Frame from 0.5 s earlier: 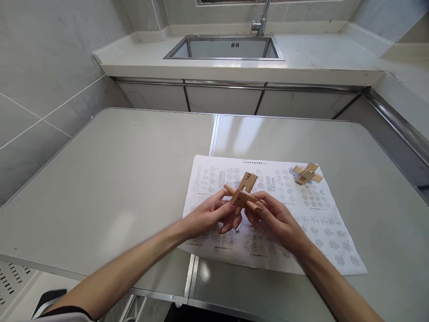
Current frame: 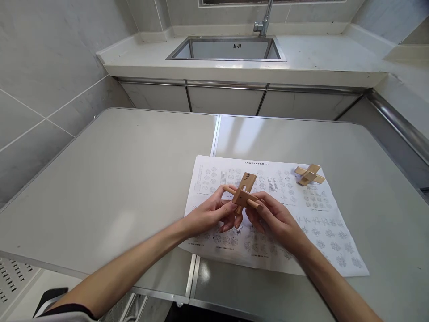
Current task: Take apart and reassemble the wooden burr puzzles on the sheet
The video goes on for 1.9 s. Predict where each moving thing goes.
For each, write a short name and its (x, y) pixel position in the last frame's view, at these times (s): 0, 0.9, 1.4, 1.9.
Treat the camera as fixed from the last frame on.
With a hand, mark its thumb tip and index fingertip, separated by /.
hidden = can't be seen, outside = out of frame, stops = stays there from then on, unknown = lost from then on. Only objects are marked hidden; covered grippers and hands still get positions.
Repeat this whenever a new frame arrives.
wooden burr puzzle: (242, 195) (244, 197) (245, 197) (248, 203)
left hand: (241, 202)/(241, 197) (238, 204)/(242, 182) (237, 206)/(242, 181) (244, 215)/(245, 183)

